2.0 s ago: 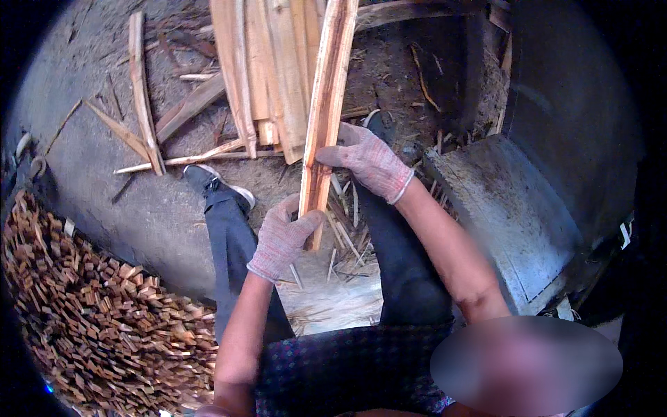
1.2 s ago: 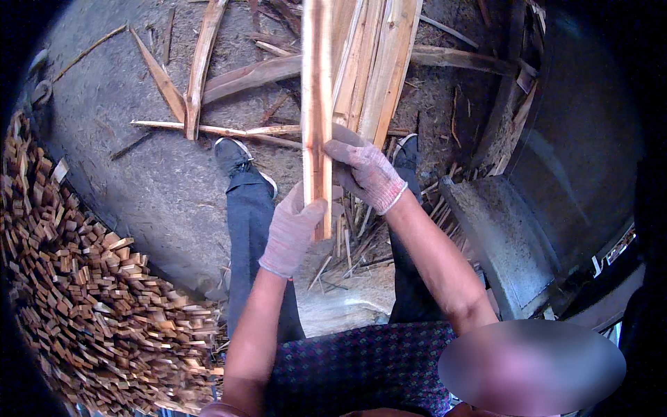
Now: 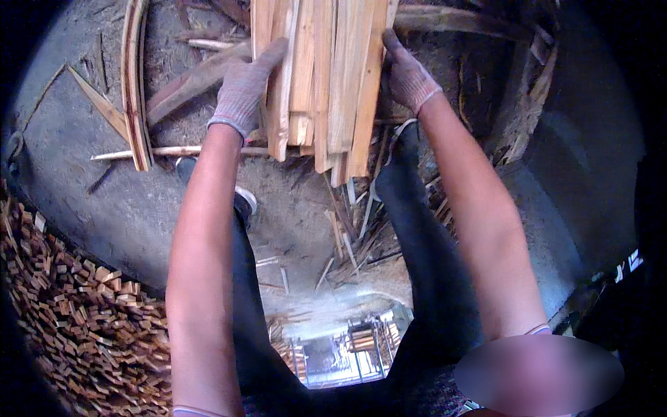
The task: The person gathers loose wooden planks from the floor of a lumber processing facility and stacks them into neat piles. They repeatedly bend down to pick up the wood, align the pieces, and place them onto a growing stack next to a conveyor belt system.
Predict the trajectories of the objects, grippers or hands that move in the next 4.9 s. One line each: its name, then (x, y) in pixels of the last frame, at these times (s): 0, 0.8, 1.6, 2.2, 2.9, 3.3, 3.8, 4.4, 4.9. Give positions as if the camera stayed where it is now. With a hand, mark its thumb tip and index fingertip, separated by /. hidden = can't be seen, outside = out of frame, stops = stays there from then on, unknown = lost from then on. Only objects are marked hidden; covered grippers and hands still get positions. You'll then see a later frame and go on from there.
plank with dark streak: (135, 78) (135, 78) (135, 78) (135, 78) (135, 78) (135, 78) (135, 78) (135, 148) outside
narrow streaked plank: (127, 81) (127, 81) (127, 81) (127, 81) (127, 81) (127, 81) (127, 81) (97, 185) outside
bundle of pale planks: (323, 73) (351, 106) outside hidden hidden hidden hidden hidden hidden
left hand: (285, 49)/(266, 61) (353, 113)/(332, 96) outside/(221, 383) unknown
right hand: (378, 32)/(358, 39) (391, 82)/(361, 84) outside/(290, 394) unknown

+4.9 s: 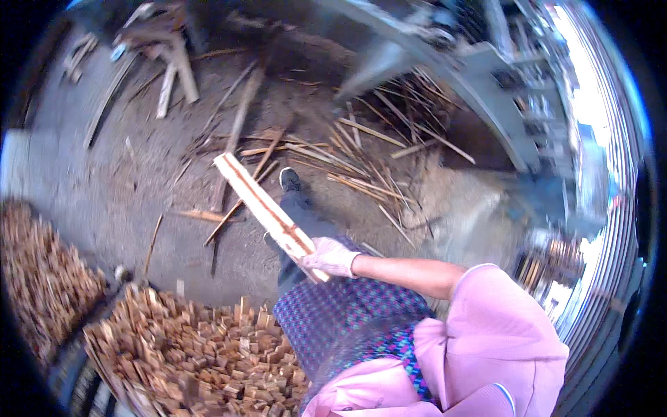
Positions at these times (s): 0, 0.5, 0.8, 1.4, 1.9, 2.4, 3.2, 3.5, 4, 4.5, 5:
plank with dark streak: (273, 212) (450, 203) (461, 186) (580, 119) stops
narrow streaked plank: (265, 217) (340, 211) (348, 203) (487, 132) (612, 188) (598, 181) hidden hidden hidden hidden hidden
left hand: (237, 376)/(219, 375) (341, 235)/(342, 239) (347, 221)/(352, 227) (424, 206)/(412, 191) (306, 214)/(301, 209) (282, 290)/(276, 286) (245, 308)/(245, 307) (198, 301)/(205, 300) (205, 307)/(200, 304) (134, 256)/(140, 255) (81, 195)/(86, 195)
right hand: (298, 262)/(305, 257) (361, 261)/(356, 262) (414, 209)/(402, 211) (471, 245)/(456, 228) (608, 214)/(599, 221) (412, 239)/(412, 241) (366, 232)/(369, 224) (340, 228)/(346, 219) (209, 146)/(221, 139) (296, 176)/(306, 183) (183, 123)/(198, 124)

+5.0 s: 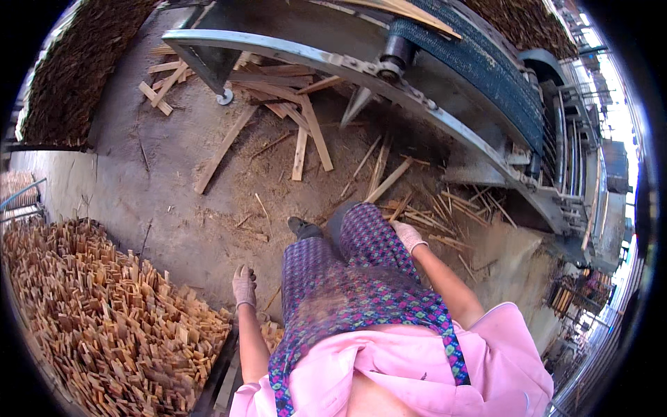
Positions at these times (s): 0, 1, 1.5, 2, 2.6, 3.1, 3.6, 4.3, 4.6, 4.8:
flat tan plank: (317, 133) (317, 133) (317, 133) (322, 128) (232, 147) stops
long knotty plank: hidden hidden (325, 79) (325, 79) (325, 79) (319, 108) (238, 137) stops
left hand: (247, 267)/(248, 264) (243, 238)/(249, 243) (273, 187)/(271, 188) (283, 171)/(283, 171) (283, 171)/(284, 172) (286, 168)/(287, 171) (275, 161)/(277, 164) (278, 155)/(277, 158) (280, 153)/(281, 156) (281, 154)/(283, 157)
right hand: (386, 230)/(389, 226) (358, 168)/(364, 165) (322, 172)/(333, 167) (316, 140)/(324, 137) (257, 138)/(260, 126) (318, 115)/(324, 114) (248, 131)/(254, 119) (270, 87)/(273, 76) (276, 91)/(286, 79) (279, 102)/(289, 95)

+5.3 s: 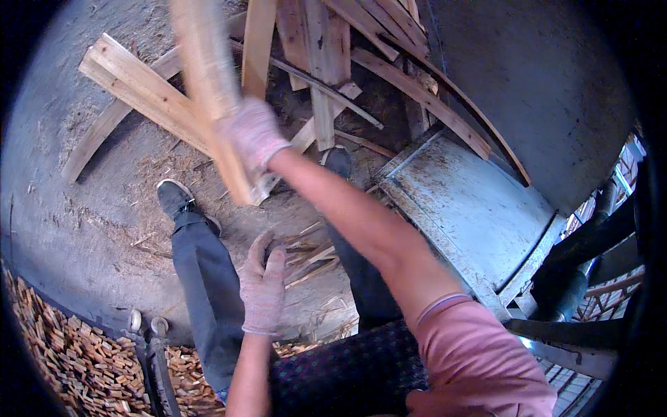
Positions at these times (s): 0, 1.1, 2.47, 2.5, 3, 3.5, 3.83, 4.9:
bunch of pale rough planks: (214, 89) (151, 124) (151, 124) (151, 124) (151, 124) (151, 124) (151, 124) hidden
smooth orange plank: (257, 47) (257, 47) (257, 47) (257, 47) (257, 47) (248, 80) (269, 64) (152, 163)
pair of thin bark-edged strips: (474, 109) (482, 122) (111, 265) (101, 257) (90, 191) stops
bunch of greyish and pinkish planks: (318, 52) (318, 52) (318, 52) (318, 52) (318, 52) (318, 52) (317, 61) (205, 140)
left hand: (278, 249)/(274, 235) (295, 245)/(287, 233) (128, 249)/(125, 239) (118, 240)/(114, 230) (169, 163)/(142, 144) (253, 84)/(246, 78) (281, 54)/(276, 47) (183, 154)/(176, 147)
right hand: (215, 124)/(233, 112) (446, 112)/(464, 101) (324, 138)/(329, 146) (325, 138)/(331, 147) (332, 136)/(336, 140) (329, 43)/(360, 30) (326, 6)/(352, 6) (186, 156)/(205, 116)

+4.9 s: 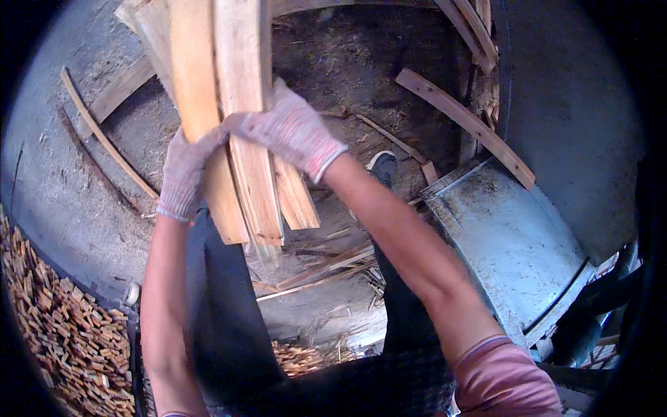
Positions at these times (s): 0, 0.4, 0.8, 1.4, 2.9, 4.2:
smooth orange plank: (200, 109) (164, 124) (171, 128) (171, 124) (170, 127) (169, 141)
bunch of greyish and pinkish planks: (253, 115) (215, 118) (216, 131) (213, 101) (206, 108) (178, 104)
pale yellow plank: (351, 146) (351, 146) (351, 146) (309, 150) (270, 85) (270, 85)
bunch of light knotty planks: (469, 31) (469, 31) (469, 31) (469, 31) (452, 8) (261, 78)
left hand: (227, 124)/(217, 115) (201, 139)/(181, 133) (198, 134)/(178, 130) (199, 129)/(176, 127) (173, 121)/(157, 123) (184, 118)/(151, 127)
right hand: (231, 126)/(260, 87) (295, 143)/(310, 143) (292, 163)/(300, 164) (338, 113)/(347, 104) (434, 26)/(451, 2) (446, 33)/(460, 24)

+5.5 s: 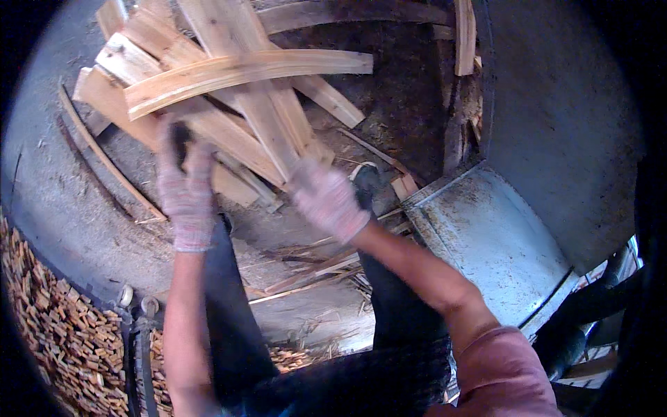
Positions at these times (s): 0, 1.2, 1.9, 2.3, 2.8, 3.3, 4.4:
smooth orange plank: (151, 130) (162, 132) (158, 141) (152, 139) (157, 143) (154, 142) (162, 200)
bunch of greyish and pinkish planks: (203, 117) (201, 110) (196, 117) (195, 117) (185, 118) (182, 114) (173, 164)
pale yellow plank: hidden (211, 64) (209, 76) (214, 79) (203, 80) (200, 82) hidden
bunch of light knotty planks: (255, 94) (284, 100) (279, 105) (280, 105) (254, 97) (252, 104) (226, 152)
narrow pale plank: hidden (450, 42) (431, 44) (311, 83) (275, 63) (284, 85) (248, 121)
left hand: (200, 144)/(161, 130) (143, 137)/(155, 126) (153, 143)/(157, 134) (152, 146)/(158, 136) (154, 147)/(168, 136) (151, 148)/(163, 138) (177, 181)/(194, 169)
right hand: (292, 181)/(299, 164) (399, 20)/(433, 15) (417, 28)/(431, 22) (301, 69)/(295, 73) (261, 85)/(284, 84) (277, 77)/(277, 78) (230, 117)/(226, 136)

